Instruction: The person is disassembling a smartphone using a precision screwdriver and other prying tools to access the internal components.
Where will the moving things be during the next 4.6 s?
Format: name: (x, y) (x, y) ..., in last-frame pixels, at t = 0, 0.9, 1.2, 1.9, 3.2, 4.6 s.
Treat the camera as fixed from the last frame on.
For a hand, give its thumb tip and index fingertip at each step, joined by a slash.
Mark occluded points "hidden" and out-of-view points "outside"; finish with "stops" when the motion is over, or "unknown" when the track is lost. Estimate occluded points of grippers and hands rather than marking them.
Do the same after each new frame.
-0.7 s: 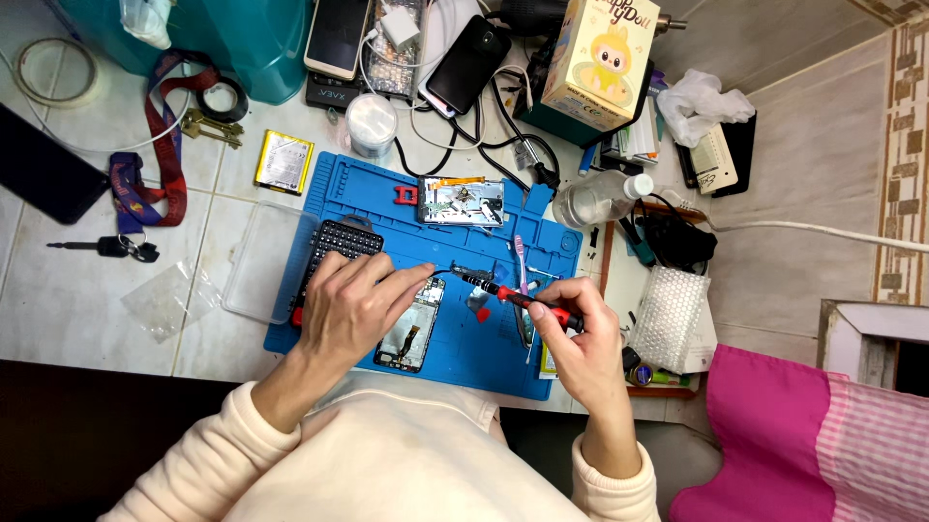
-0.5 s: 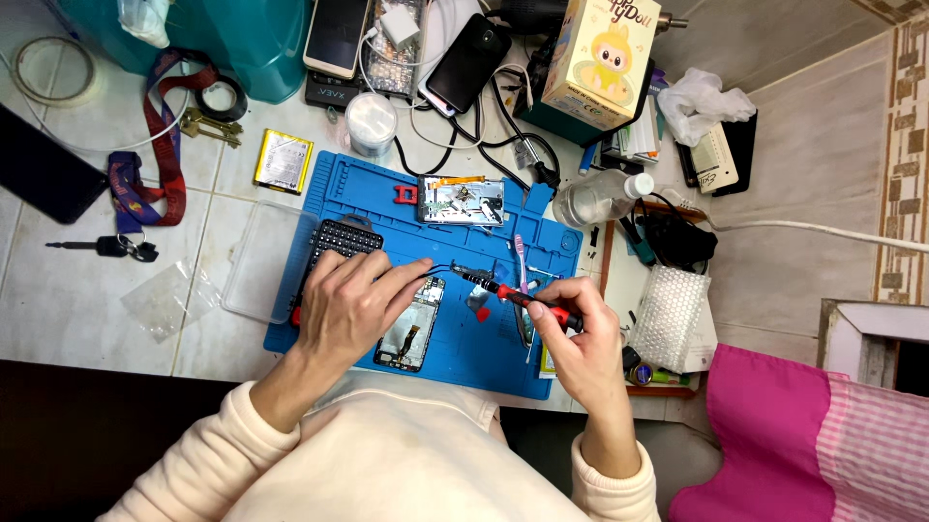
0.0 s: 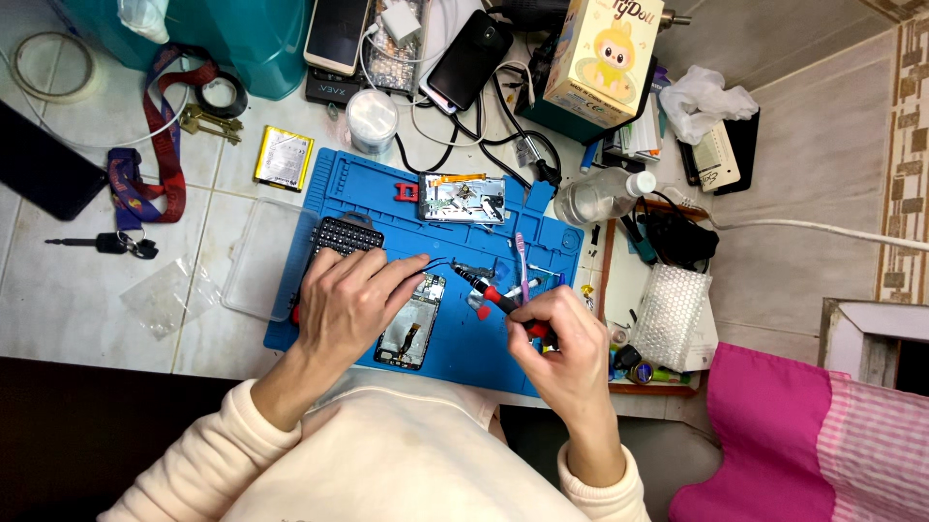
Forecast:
red and black precision screwdriver: (508, 304) (505, 301) (508, 301) (516, 303) (542, 298) (537, 303)
thin dark tweezers: (420, 268) hidden hidden hidden (420, 238) (410, 265)
left hand: (420, 275)/(424, 264) (392, 265)/(397, 243) (372, 301)/(386, 285) (345, 290)/(346, 285) (413, 250)/(405, 235) (413, 273)/(414, 257)
right hand: (509, 317)/(511, 318) (508, 311)/(509, 313) (512, 311)/(513, 310) (522, 312)/(527, 315) (559, 308)/(568, 307) (580, 314)/(574, 306)

